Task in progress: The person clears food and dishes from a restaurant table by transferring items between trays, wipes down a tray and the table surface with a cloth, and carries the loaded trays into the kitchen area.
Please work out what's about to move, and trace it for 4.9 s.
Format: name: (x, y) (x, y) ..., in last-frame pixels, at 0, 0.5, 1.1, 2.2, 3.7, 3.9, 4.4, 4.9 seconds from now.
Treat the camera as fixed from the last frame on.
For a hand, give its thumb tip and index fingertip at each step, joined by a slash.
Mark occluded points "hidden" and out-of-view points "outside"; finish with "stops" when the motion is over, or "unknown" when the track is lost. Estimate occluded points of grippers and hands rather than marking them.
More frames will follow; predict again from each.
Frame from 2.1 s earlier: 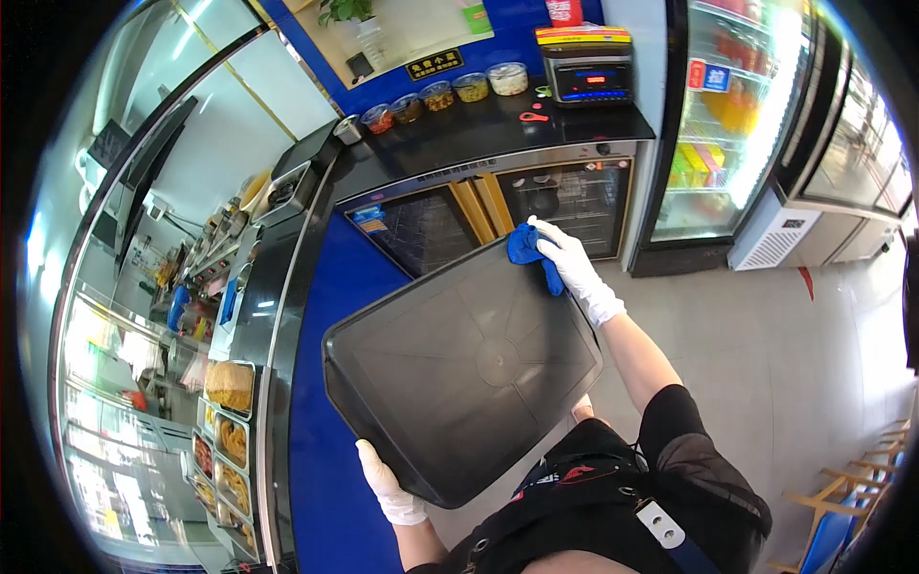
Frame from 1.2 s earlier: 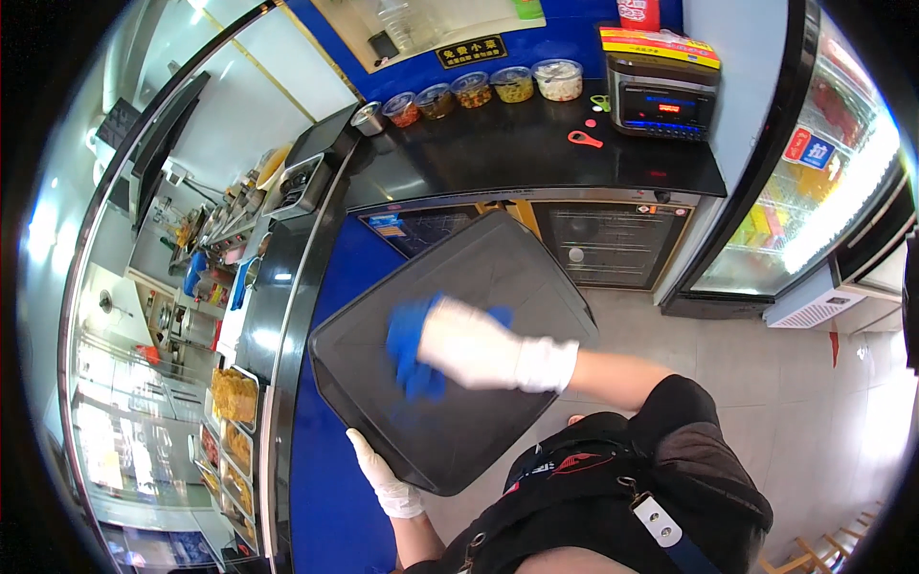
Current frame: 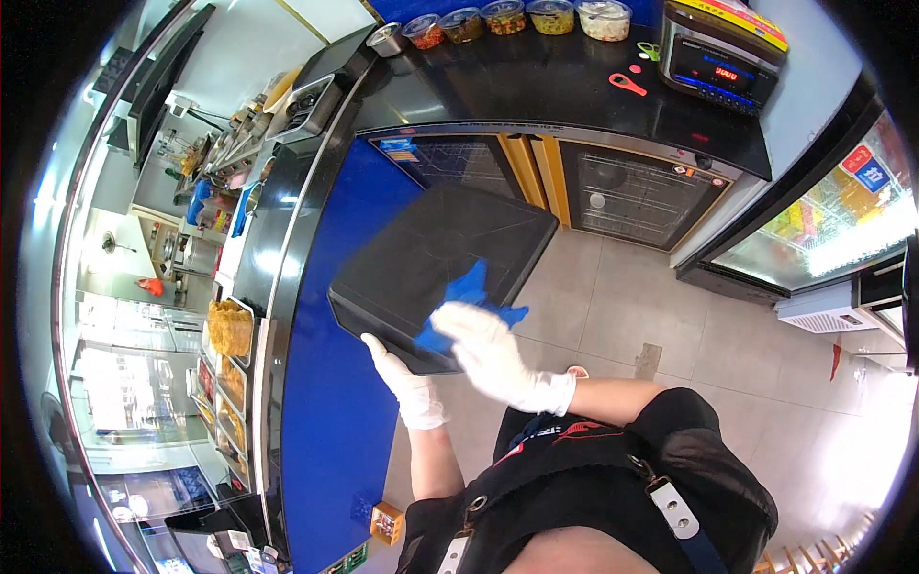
empty black serving tray: (438, 273) (381, 282) (312, 274) (270, 218) (267, 309) hidden hidden hidden
blue cleaning cloth: (462, 301) (439, 239) (379, 192) (336, 197) (450, 523) (499, 565) outside outside
left hand: (372, 334)/(394, 311) (326, 352)/(351, 328) (300, 337)/(322, 318) (275, 300)/(258, 285) (453, 537)/(453, 528) (522, 566)/(523, 563) outside outside
right hand: (461, 342)/(443, 322) (445, 235)/(435, 224) (384, 196)/(371, 179) (327, 186)/(331, 187) (414, 526)/(428, 528) outside outside outside

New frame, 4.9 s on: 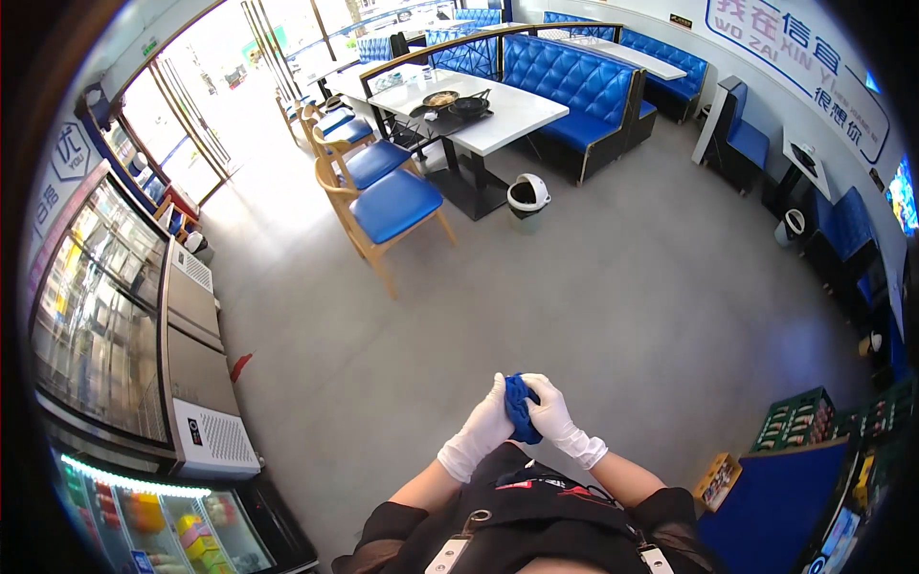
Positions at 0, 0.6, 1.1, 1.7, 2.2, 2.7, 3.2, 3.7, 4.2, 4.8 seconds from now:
blue cleaning cloth: (520, 406) (600, 239) (492, 173) (534, 169) (516, 134) (492, 130) (535, 167) (479, 134) (450, 126) (446, 184)
black tray with noodle bowl and stacked bowls: (451, 110) (451, 110) (451, 110) (451, 110) (464, 124) (467, 127) (470, 129) (485, 117) (513, 146) (518, 143)
left hand: (500, 374)/(531, 379) (517, 263)/(533, 272) (475, 249)/(489, 254) (469, 222)/(479, 229) (497, 211)/(494, 219) (497, 214)/(491, 220) (493, 212)/(486, 217) (553, 209)/(547, 219) (604, 208)/(600, 219) (605, 196)/(603, 205)
right hand: (523, 398)/(519, 378) (591, 229)/(588, 231) (498, 170)/(496, 157) (543, 173)/(539, 161) (517, 133)/(520, 121) (498, 136)/(489, 125) (548, 168)/(530, 164) (480, 132)/(470, 124) (445, 123)/(444, 116) (450, 180)/(437, 183)

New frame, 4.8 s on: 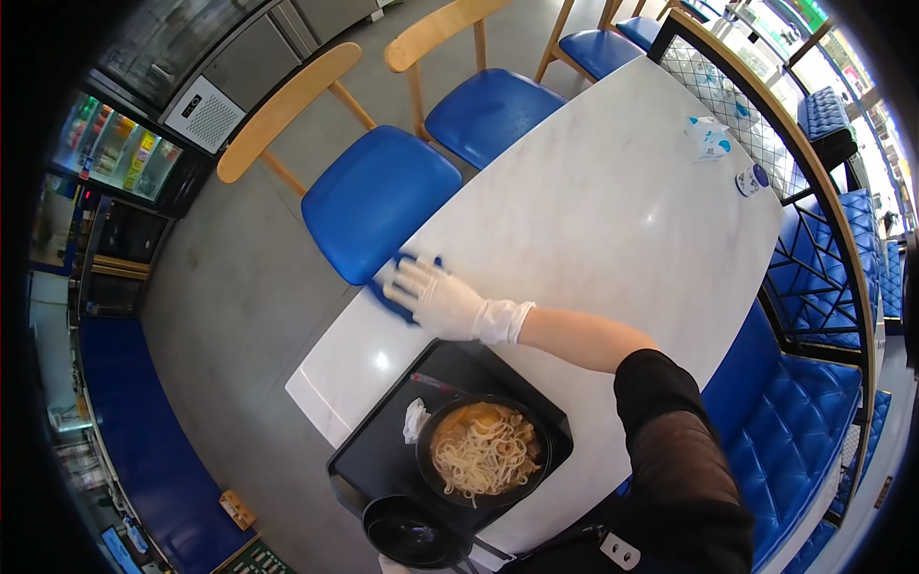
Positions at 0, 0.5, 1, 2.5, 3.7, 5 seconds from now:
blue cleaning cloth: (393, 287) (563, 172) (335, 388) (664, 260) (476, 244) (457, 417)
black tray with noodle bowl and stacked bowls: (448, 452) (463, 458) (472, 452) (452, 432) (424, 475) (350, 542)
left hand: (414, 522)/(411, 513) (424, 548)/(424, 543) (437, 537)/(439, 531) (391, 474)/(402, 461) (396, 506)/(403, 490) (389, 565)/(389, 544)
right hand: (420, 289)/(400, 267) (555, 172)/(568, 148) (347, 390)/(319, 377) (672, 264)/(684, 232) (516, 306)/(503, 284) (446, 405)/(428, 399)

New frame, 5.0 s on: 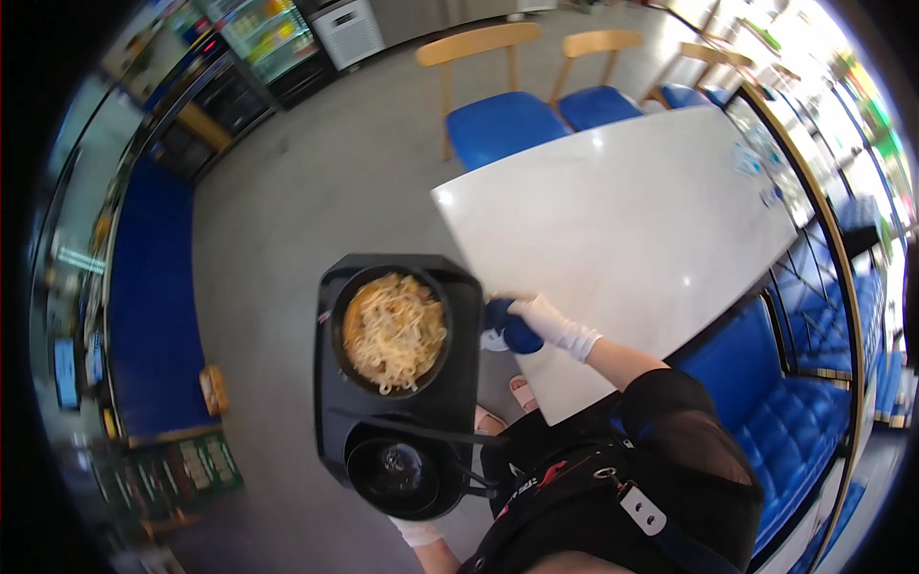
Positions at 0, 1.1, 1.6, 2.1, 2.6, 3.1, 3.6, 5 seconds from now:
blue cleaning cloth: (511, 324) (366, 471) (303, 514) (305, 570) outside outside outside (329, 563)
black tray with noodle bowl and stacked bowls: (398, 380) (337, 527) (334, 573) outside outside outside outside outside
left hand: (379, 474)/(386, 453) (360, 569)/(361, 565) outside outside outside outside outside outside
right hand: (508, 308)/(490, 303) (341, 464)/(330, 454) (286, 516)/(281, 515) outside outside outside outside (322, 572)/(324, 571)

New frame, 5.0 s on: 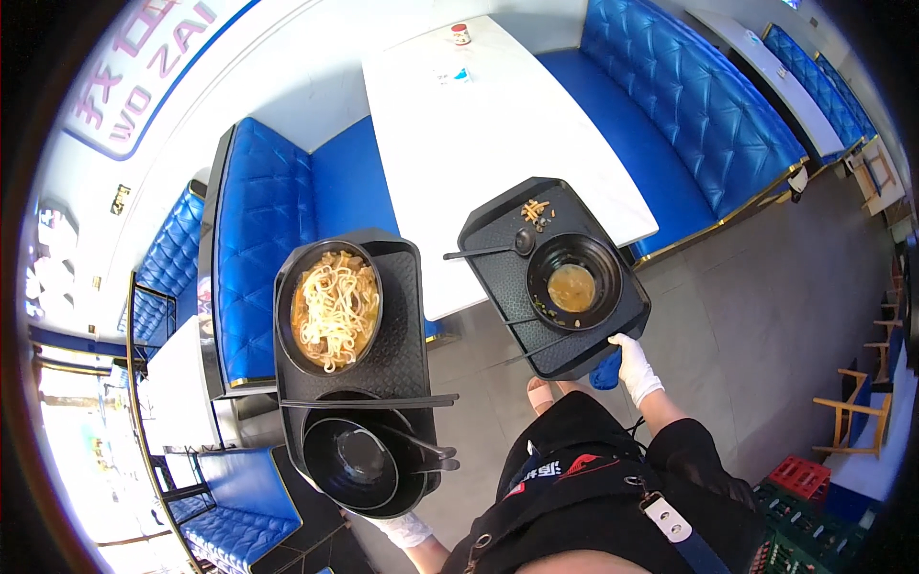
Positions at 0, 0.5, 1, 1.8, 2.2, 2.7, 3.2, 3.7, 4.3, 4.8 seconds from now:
blue cleaning cloth: (606, 370) (568, 253) (574, 155) (817, 147) (807, 116) (777, 76) (744, 44) (715, 17) outside outside
black tray with noodle bowl and stacked bowls: (355, 370) (337, 263) (353, 192) (761, 81) (739, 42) (703, 8) outside outside outside outside
black tray with soup bowl and scraps: (553, 277) (448, 104) (463, 27) (828, 66) (807, 37) (768, 2) outside outside outside outside
left hand: (350, 477)/(342, 458) (335, 347)/(331, 338) (385, 249)/(372, 251) (798, 118)/(784, 113) (763, 59)/(749, 53) (720, 18)/(707, 14) outside outside outside outside
right hand: (612, 337)/(610, 333) (563, 221)/(559, 219) (562, 131)/(555, 133) (812, 131)/(806, 131) (803, 103)/(798, 103) (773, 65)/(769, 66) (741, 34)/(737, 36) (713, 10)/(710, 11) outside outside

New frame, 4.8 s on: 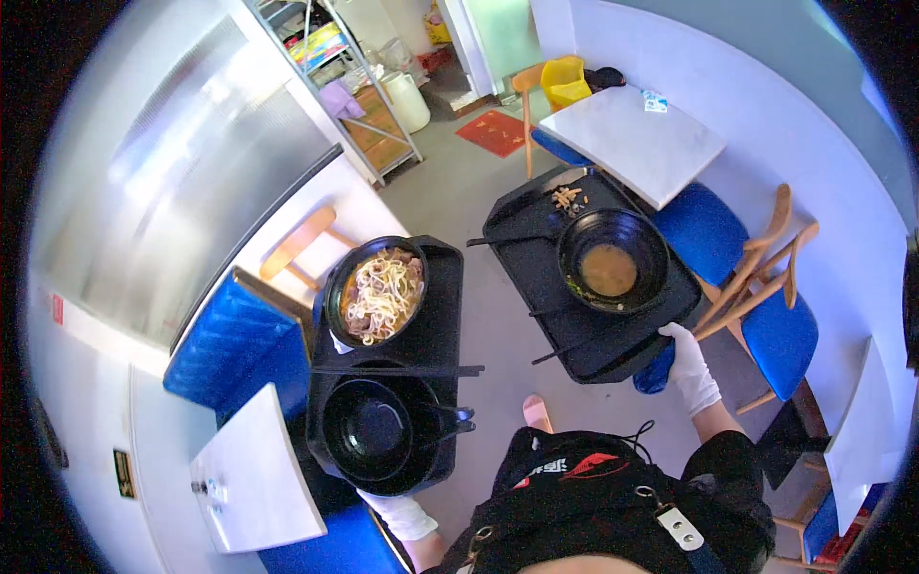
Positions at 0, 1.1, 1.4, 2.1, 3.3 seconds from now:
blue cleaning cloth: (655, 369) (556, 180) (547, 152) (611, 98) (666, 83)
black tray with noodle bowl and stacked bowls: (385, 362) (413, 152) (426, 118) (536, 65) (625, 32)
black tray with soup bowl and scraps: (592, 273) (527, 129) (527, 110) (595, 67) (657, 62)
left hand: (351, 441)/(328, 423) (381, 186)/(368, 185) (397, 143)/(385, 142) (525, 77)/(510, 77) (616, 38)/(610, 36)
right hand: (662, 328)/(657, 323) (560, 154)/(560, 154) (554, 132)/(554, 132) (614, 84)/(615, 86) (669, 76)/(668, 77)

